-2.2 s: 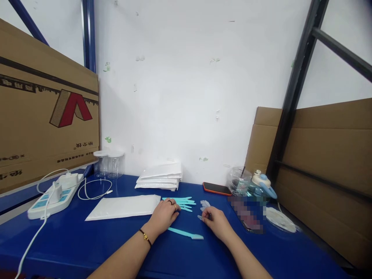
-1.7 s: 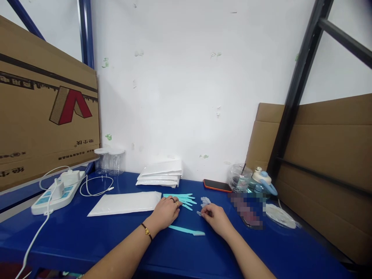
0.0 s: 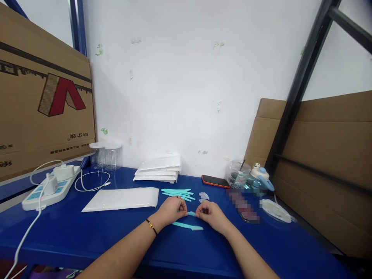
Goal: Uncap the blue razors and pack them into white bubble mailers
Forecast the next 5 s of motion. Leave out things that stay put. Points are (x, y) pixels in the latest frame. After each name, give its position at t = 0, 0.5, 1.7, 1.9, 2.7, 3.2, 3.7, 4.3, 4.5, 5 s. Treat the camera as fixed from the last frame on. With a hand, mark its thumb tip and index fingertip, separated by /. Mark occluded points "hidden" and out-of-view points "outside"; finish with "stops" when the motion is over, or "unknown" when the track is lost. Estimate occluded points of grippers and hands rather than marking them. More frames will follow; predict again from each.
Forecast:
left hand: (187, 214)/(185, 214) (176, 200)/(177, 199) (178, 203)/(179, 207) (176, 202)/(178, 206) (181, 206)/(182, 210) (179, 200)/(181, 198) (181, 198)/(179, 198) (182, 202)/(182, 205) stops
right hand: (197, 214)/(197, 216) (210, 204)/(208, 205) (200, 209)/(195, 210) (199, 207)/(195, 207) (194, 209)/(191, 211) (207, 203)/(204, 204) (207, 207)/(205, 206) (204, 205)/(201, 206) stops

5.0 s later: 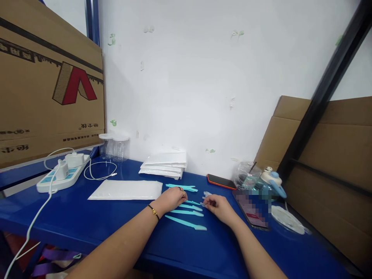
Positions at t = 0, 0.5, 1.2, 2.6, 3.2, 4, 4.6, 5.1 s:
blue razor: hidden hidden hidden (186, 187) (189, 194) (190, 200) hidden hidden
left hand: (186, 199)/(186, 203) (188, 200)/(188, 203) (180, 185)/(181, 189) (181, 188)/(181, 193) (184, 192)/(185, 196) (180, 194)/(180, 196) (181, 192)/(180, 195) (184, 195)/(184, 195)
right hand: (208, 206)/(204, 206) (204, 206)/(200, 206) (208, 200)/(206, 203) (210, 191)/(210, 191) (203, 198)/(202, 197) (211, 197)/(210, 199) (205, 200)/(205, 202) (209, 198)/(207, 198)

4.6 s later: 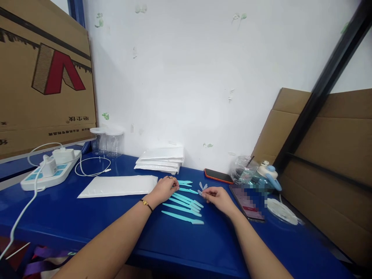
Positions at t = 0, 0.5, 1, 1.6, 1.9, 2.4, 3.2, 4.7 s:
blue razor: hidden hidden (182, 185) (184, 191) (186, 191) (189, 196) hidden hidden
right hand: (202, 195)/(202, 196) (206, 192)/(204, 192) (208, 193)/(207, 194) (201, 193)/(202, 194) (199, 195)/(199, 196) (208, 188)/(204, 187) (212, 200)/(208, 196) (202, 191)/(199, 190)

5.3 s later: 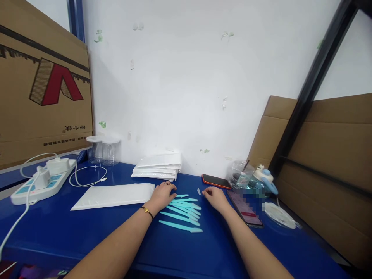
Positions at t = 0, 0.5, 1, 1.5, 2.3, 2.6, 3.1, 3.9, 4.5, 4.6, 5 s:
white bubble mailer: (115, 196) (115, 196) (115, 196) (115, 196) (115, 196) (115, 196) (115, 196) (116, 197) (172, 219) (173, 224) (175, 228)
bunch of blue razors: (183, 212) (183, 212) (183, 212) (181, 209) (187, 227) (199, 212) (197, 251) (232, 220) (227, 151) (212, 156) (210, 162)
left hand: (175, 194)/(176, 191) (173, 194)/(172, 198) (174, 193)/(174, 198) (179, 218)/(182, 195) (183, 232)/(184, 224) (199, 223)/(194, 224) outside/(197, 273) (137, 206)/(141, 185) (175, 206)/(195, 191) (173, 209)/(196, 193) (172, 225)/(197, 200)
right hand: (203, 192)/(203, 194) (197, 196)/(194, 197) (192, 196)/(189, 196) (184, 226)/(182, 195) (194, 232)/(187, 225) (202, 197)/(193, 175) (192, 252)/(184, 251) (222, 205)/(226, 225) (230, 127)/(218, 150) (211, 138)/(204, 158) (203, 148)/(205, 169)

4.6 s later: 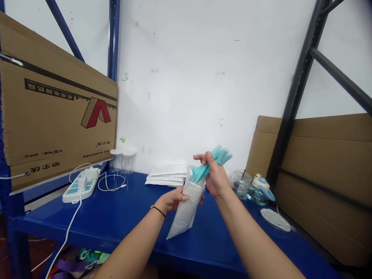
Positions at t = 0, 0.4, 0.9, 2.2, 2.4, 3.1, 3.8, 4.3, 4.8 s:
white bubble mailer: (187, 208) (188, 210) (190, 212) (176, 232) (182, 242) (179, 243) (204, 186) stops
white bubble mailer: (168, 169) (168, 169) (168, 169) (168, 169) (168, 169) (168, 169) (168, 169) (167, 168) (179, 185)
bunch of blue razors: (210, 164) (209, 168) (207, 172) hidden hidden hidden hidden hidden hidden
left hand: (186, 200)/(201, 192) (185, 210)/(202, 197) (188, 208)/(207, 200) (188, 217)/(200, 225) (194, 231)/(207, 245) (198, 231)/(214, 240) (182, 183)/(188, 188) (178, 183)/(180, 184) (166, 176)/(171, 176)
right hand: (208, 153)/(205, 166) (204, 160)/(206, 173) (198, 167)/(196, 169) (208, 212)/(201, 188) (215, 211)/(206, 193) (214, 221)/(213, 231) (216, 182)/(217, 187) (187, 173)/(185, 167) (196, 196)/(188, 191)

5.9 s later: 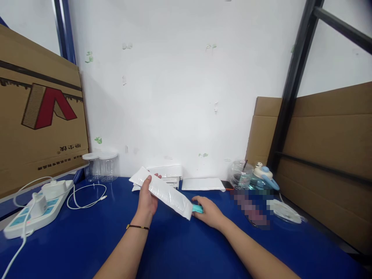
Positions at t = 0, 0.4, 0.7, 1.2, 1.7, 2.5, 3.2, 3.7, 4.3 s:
white bubble mailer: (163, 192) (163, 184) (167, 166) (163, 169) (113, 219) stops
bunch of blue razors: (197, 208) (193, 209) (188, 208) (184, 213) (193, 214) stops
blue razor: hidden hidden hidden (164, 222) (164, 222) (194, 241) (197, 253) stops
blue razor: hidden hidden hidden hidden hidden hidden (202, 239) (206, 249) (206, 249)
blue razor: hidden hidden hidden hidden hidden hidden hidden (201, 218) (195, 222)
clear razor cap: hidden hidden hidden hidden hidden (203, 239) (215, 243) stops
clear razor cap: hidden hidden hidden hidden hidden hidden (208, 228) (219, 227) hidden
left hand: (152, 177)/(153, 173) (159, 170)/(160, 165) (169, 151)/(167, 143) (170, 183)/(169, 156) (160, 215)/(159, 204) (185, 242)/(186, 242) (183, 234)/(184, 227) (187, 240)/(186, 233) (188, 241)/(186, 226)
right hand: (194, 213)/(191, 203) (189, 219)/(188, 200) (189, 218)/(187, 201) (190, 218)/(187, 204) (213, 213)/(212, 211) (207, 242)/(207, 242) (213, 231)/(213, 230) (217, 219)/(218, 219) (213, 221)/(210, 223)

